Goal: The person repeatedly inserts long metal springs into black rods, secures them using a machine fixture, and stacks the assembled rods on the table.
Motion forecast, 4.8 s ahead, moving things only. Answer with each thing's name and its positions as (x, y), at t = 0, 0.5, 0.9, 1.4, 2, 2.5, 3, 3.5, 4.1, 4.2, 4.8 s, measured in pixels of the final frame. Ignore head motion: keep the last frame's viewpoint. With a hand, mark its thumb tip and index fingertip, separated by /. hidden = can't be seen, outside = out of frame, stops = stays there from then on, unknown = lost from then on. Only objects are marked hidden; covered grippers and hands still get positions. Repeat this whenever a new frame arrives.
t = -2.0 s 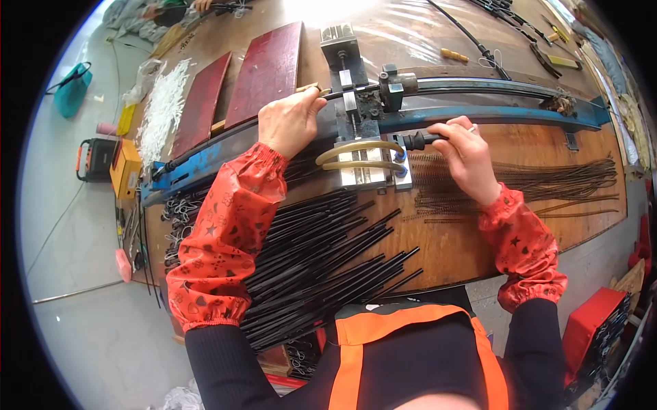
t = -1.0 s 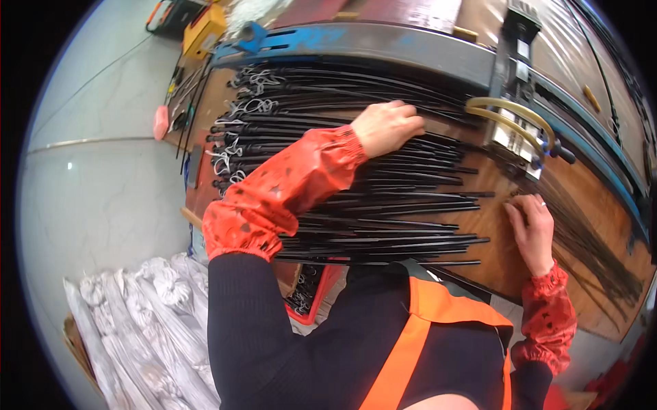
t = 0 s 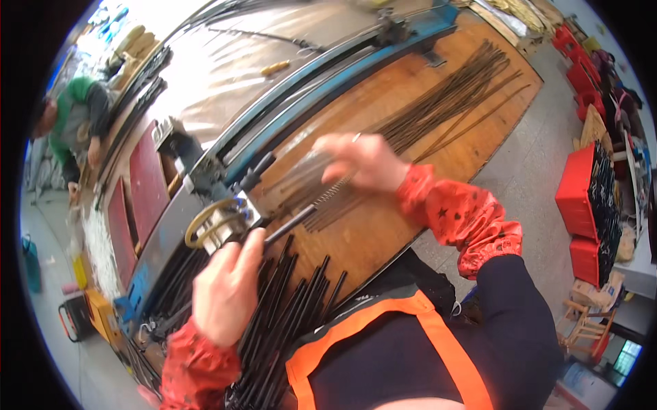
black rod: (216, 280) (217, 199) (167, 211) (132, 251) (124, 307) (129, 315) (130, 312) (146, 233) (150, 238) stops
long metal spring: (395, 138) (390, 110) (312, 114) (236, 117) (106, 117) (109, 138) (122, 151) (257, 102) (258, 105) (263, 103) hidden
black machine lever handle: (262, 166) (262, 166) (262, 166) (262, 166) (262, 166) (262, 166) (262, 166) (262, 166) (262, 166) (262, 166) (253, 176)
left hand: (250, 259)/(257, 230) (244, 191)/(269, 143) (206, 198)/(218, 162) (152, 217)/(146, 195) (119, 270)/(110, 261) (122, 276)/(113, 266) (125, 274)/(116, 265) (178, 195)/(175, 185) (185, 190)/(180, 192) (183, 190)/(178, 191) (181, 193)/(178, 187)
right hand: (326, 175)/(317, 145) (325, 133)/(314, 108) (320, 126)/(307, 103) (311, 117)/(304, 98) (154, 176)/(153, 177) (159, 185)/(161, 183) (177, 200)/(179, 200) (330, 54)/(330, 51) (327, 59)/(330, 57) (332, 58)/(333, 54) (272, 168)/(259, 160)

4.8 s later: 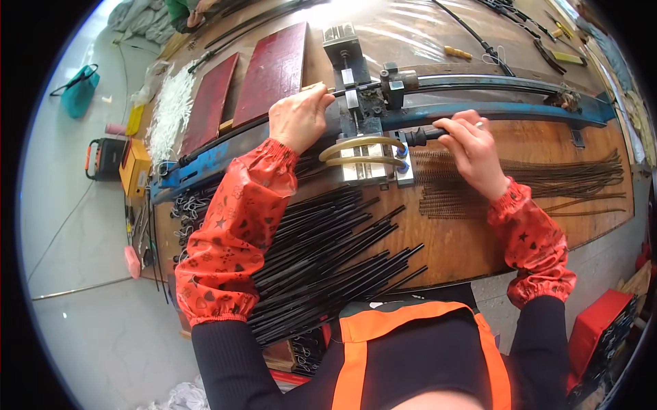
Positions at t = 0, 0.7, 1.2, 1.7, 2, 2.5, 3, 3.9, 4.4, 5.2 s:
black rod: (269, 117) (231, 103) hidden hidden hidden hidden hidden hidden hidden hidden
black rod: hidden hidden (277, 212) (293, 225) (308, 223) (326, 204) (373, 137) (309, 146) (309, 175) (191, 190)
long metal spring: hidden hidden hidden (500, 202) (515, 201) (519, 211) (532, 169) (472, 138) (463, 154) (304, 14)
left hand: (331, 97)/(328, 90) (263, 96)/(261, 95) (310, 201)/(315, 184) (352, 214)/(354, 201) (358, 213)/(363, 200) (371, 208)/(387, 190) (391, 139)/(438, 131) (345, 138)/(374, 114) (349, 173)/(381, 148) (212, 148)/(209, 136)
right hand: (443, 136)/(440, 122) (435, 224)/(430, 218) (429, 201)/(428, 194) (396, 202)/(393, 195) (400, 206)/(407, 188) (423, 203)/(427, 177) (481, 143)/(494, 116) (485, 145)/(480, 140) (454, 159)/(461, 147) (329, 97)/(330, 92)

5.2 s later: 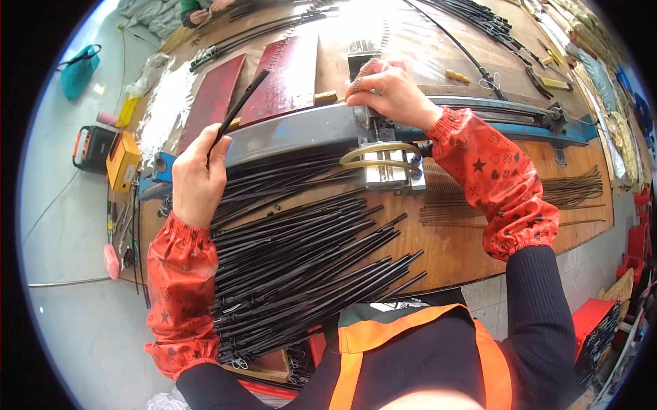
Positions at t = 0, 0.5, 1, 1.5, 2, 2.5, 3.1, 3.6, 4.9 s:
black rod: (195, 179) (190, 170) (274, 119) (278, 116) (285, 123) (246, 103) hidden hidden hidden
black rod: hidden hidden hidden hidden hidden hidden (282, 215) (321, 229) (247, 91)
long metal spring: (344, 15) (381, 76) (457, 98) hidden hidden hidden hidden hidden hidden
long metal spring: hidden hidden hidden hidden hidden hidden (509, 214) (502, 230) (453, 60)
left hand: (226, 136)/(223, 123) (235, 137)/(235, 121) (348, 110)/(337, 110) (343, 103)/(337, 96) (343, 107)/(336, 105) (278, 96)/(281, 94) (368, 215)/(360, 212) (379, 225)/(381, 217) (285, 68)/(287, 54)
right hand: (350, 101)/(351, 98) (476, 92)/(470, 90) (516, 106)/(518, 103) (476, 147)/(475, 134) (445, 156)/(444, 146) (436, 231)/(432, 224) (420, 203)/(417, 204) (420, 224)/(411, 202) (480, 131)/(478, 123)

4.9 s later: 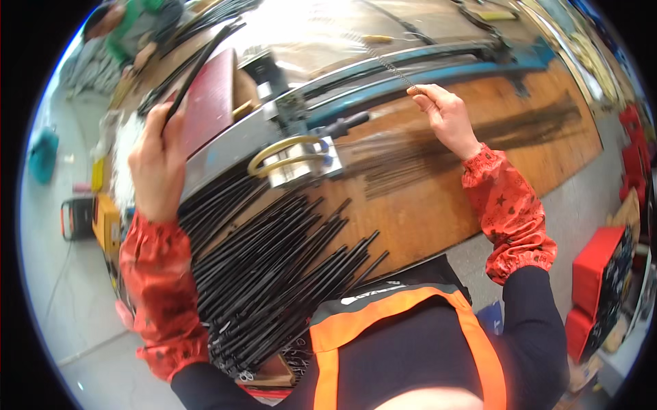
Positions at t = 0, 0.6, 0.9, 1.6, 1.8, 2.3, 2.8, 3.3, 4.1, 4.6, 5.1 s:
black rod: (154, 154) (148, 221) (147, 222) (200, 150) (204, 148) (204, 150) (206, 149) (181, 133) hidden hidden hidden
black rod: hidden hidden hidden hidden hidden hidden hidden hidden (232, 238) (243, 239) (255, 240)
long metal spring: (344, 33) (212, 44) (219, 60) (369, 63) (370, 60) hidden hidden hidden hidden hidden hidden
long metal spring: hidden hidden hidden hidden hidden hidden hidden hidden hidden (451, 154) (464, 172)
left hand: (177, 118)/(176, 104) (158, 180)/(154, 173) (159, 183)/(154, 175) (254, 118)/(249, 116) (256, 110)/(249, 116) (257, 116)/(248, 120) (259, 113)/(251, 115) (209, 119)/(209, 111) (274, 216)/(272, 201) (286, 220)/(283, 209) (317, 230)/(316, 215)
right hand: (411, 95)/(408, 87) (237, 107)/(240, 104) (290, 74)/(284, 78) (439, 47)/(441, 44) (439, 46)/(440, 42) (391, 93)/(379, 68) (371, 124)/(362, 117) (378, 188)/(377, 175) (359, 190)/(354, 181) (371, 175)/(367, 168) (390, 199)/(387, 183)

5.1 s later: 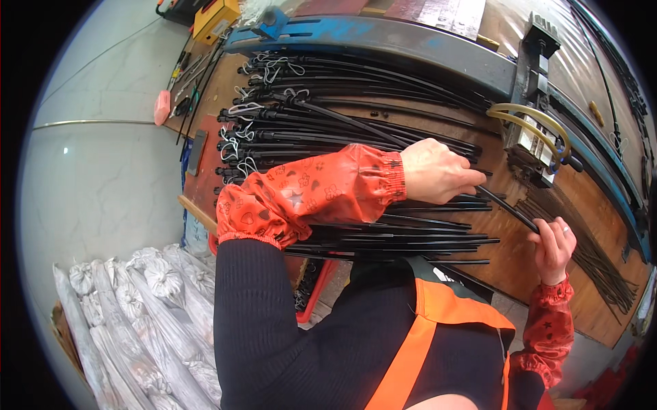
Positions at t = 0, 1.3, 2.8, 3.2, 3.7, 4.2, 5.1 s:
black rod: (400, 145) (587, 142) (326, 8) (320, 23) (317, 23) (410, 21) (413, 24)
long metal spring: (585, 269) (620, 271) hidden hidden outside (595, 128) (580, 119)
left hand: (466, 193)/(475, 181) (583, 168)/(597, 173) outside (374, 1)/outside (368, 7)/outside (472, 49)/(486, 42) (487, 57)/(487, 47)
right hand: (530, 229)/(540, 218) (602, 221)/(629, 216) (522, 44)/(521, 39) (515, 41)/(515, 39) (489, 50)/(489, 52) (626, 172)/(626, 169) (612, 167)/(619, 153)

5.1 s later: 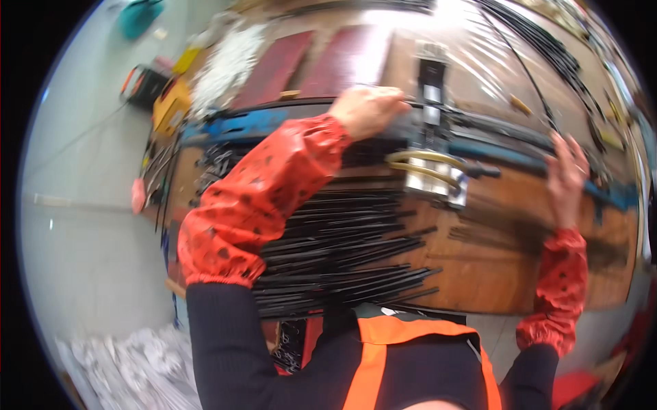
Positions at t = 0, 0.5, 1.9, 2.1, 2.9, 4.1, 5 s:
black rod: (334, 99) (332, 103) hidden hidden (314, 27) stops
black rod: hidden hidden (311, 210) (323, 208) (461, 125) (373, 132) (261, 114)
long metal spring: hidden hidden (526, 248) (540, 254) (563, 201) (525, 170) (421, 11)
left hand: (403, 108)/(403, 96) (402, 106)/(397, 103) (398, 230)/(388, 222) (404, 229)/(403, 225) (482, 145)/(517, 144) (407, 139)/(444, 126) (308, 89)/(310, 69)
right hand: (552, 153)/(555, 137) (491, 183)/(495, 170) (445, 218)/(445, 221) (460, 218)/(456, 232) (551, 183)/(567, 167) (523, 170)/(528, 148) (418, 89)/(422, 89)

